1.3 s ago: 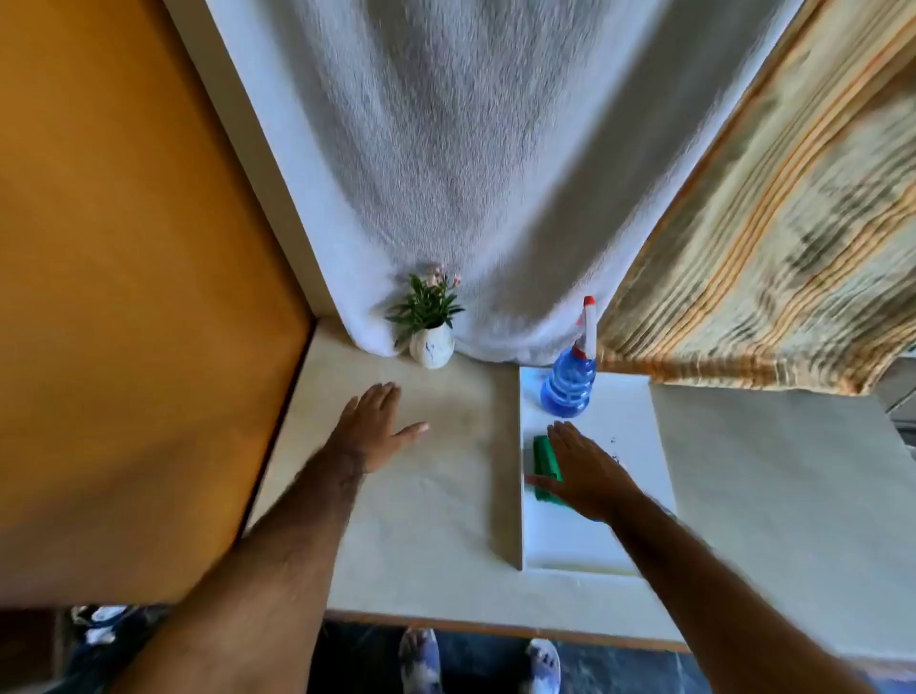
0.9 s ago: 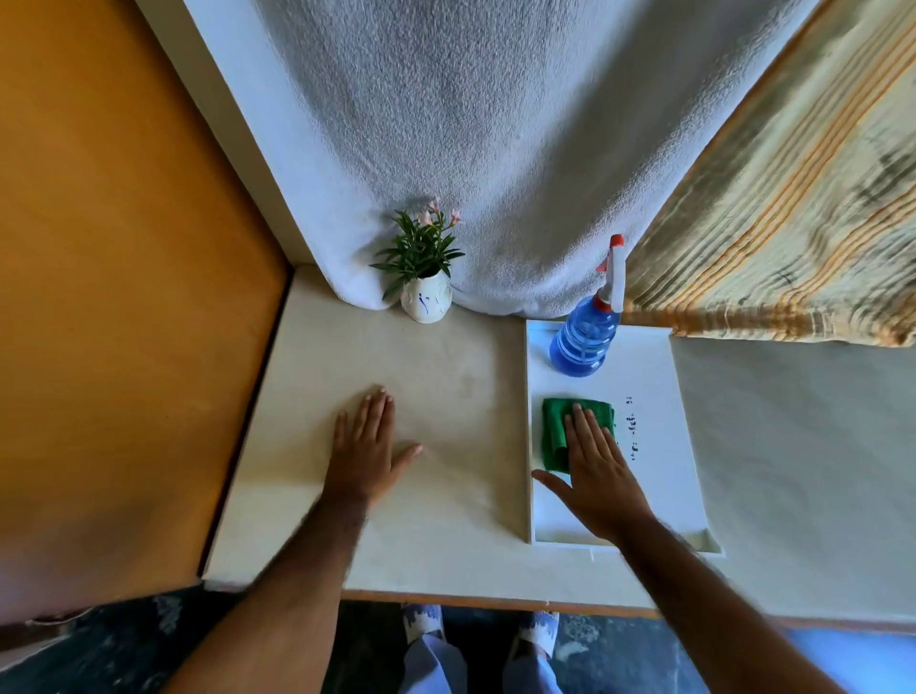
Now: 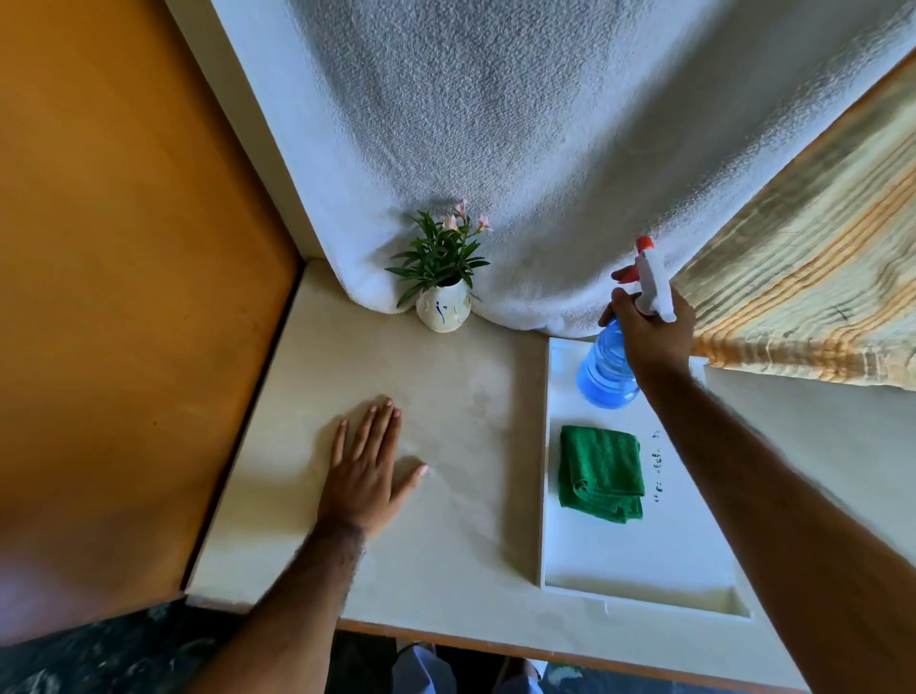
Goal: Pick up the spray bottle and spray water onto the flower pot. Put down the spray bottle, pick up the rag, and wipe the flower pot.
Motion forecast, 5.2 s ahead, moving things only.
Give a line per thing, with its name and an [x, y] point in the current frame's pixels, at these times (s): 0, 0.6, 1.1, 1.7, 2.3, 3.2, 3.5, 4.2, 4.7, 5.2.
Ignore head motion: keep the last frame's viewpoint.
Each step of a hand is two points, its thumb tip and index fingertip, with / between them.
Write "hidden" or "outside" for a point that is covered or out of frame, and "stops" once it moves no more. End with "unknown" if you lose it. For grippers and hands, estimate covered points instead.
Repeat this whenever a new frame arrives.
blue spray bottle: [620, 351] [491, 415] [485, 428] [485, 428] [590, 337] [615, 361] stops
green rag: [601, 472] [601, 472] [601, 472] [601, 472] [601, 472] [601, 472] [601, 472] [481, 383] [422, 320] [422, 344]
right hand: [622, 294]/[619, 281] [465, 359]/[467, 345] [452, 368]/[452, 369] [450, 369]/[456, 375] [596, 295]/[599, 270] [616, 343]/[653, 322] [569, 503]/[598, 440] [497, 408]/[478, 375] [434, 335]/[410, 317] [439, 360]/[416, 344]

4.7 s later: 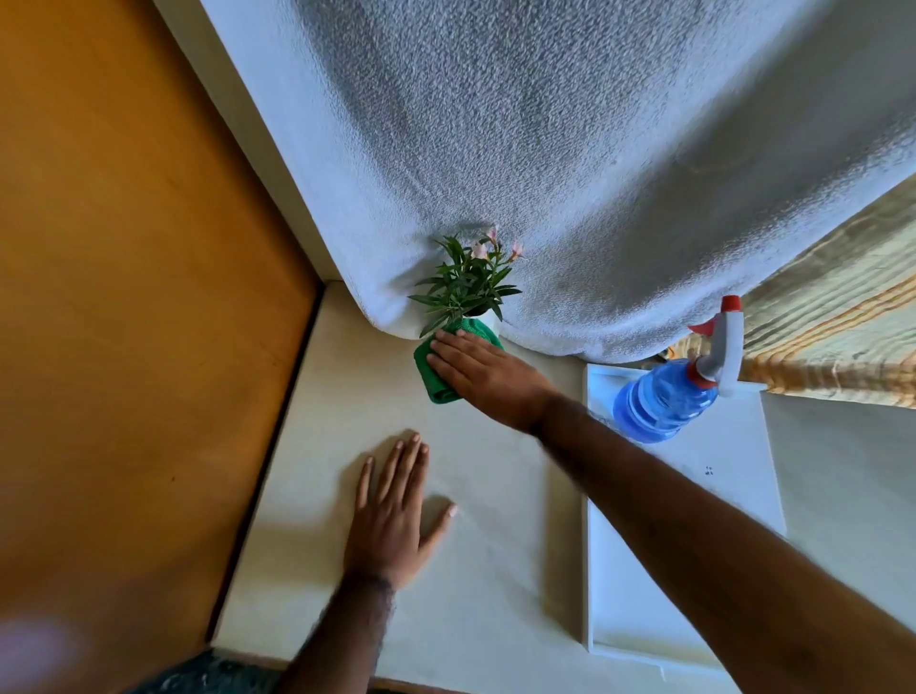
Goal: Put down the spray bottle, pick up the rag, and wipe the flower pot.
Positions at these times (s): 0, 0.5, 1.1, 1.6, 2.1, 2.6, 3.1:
green rag: [454, 359] [452, 380] [463, 364] [448, 383] [450, 384] [496, 403] [650, 513]
right hand: [465, 369]/[439, 350] [469, 392]/[444, 376] [480, 378]/[453, 359] [469, 391]/[441, 381] [483, 394]/[443, 371] [530, 415]/[494, 378] [660, 552]/[641, 483]

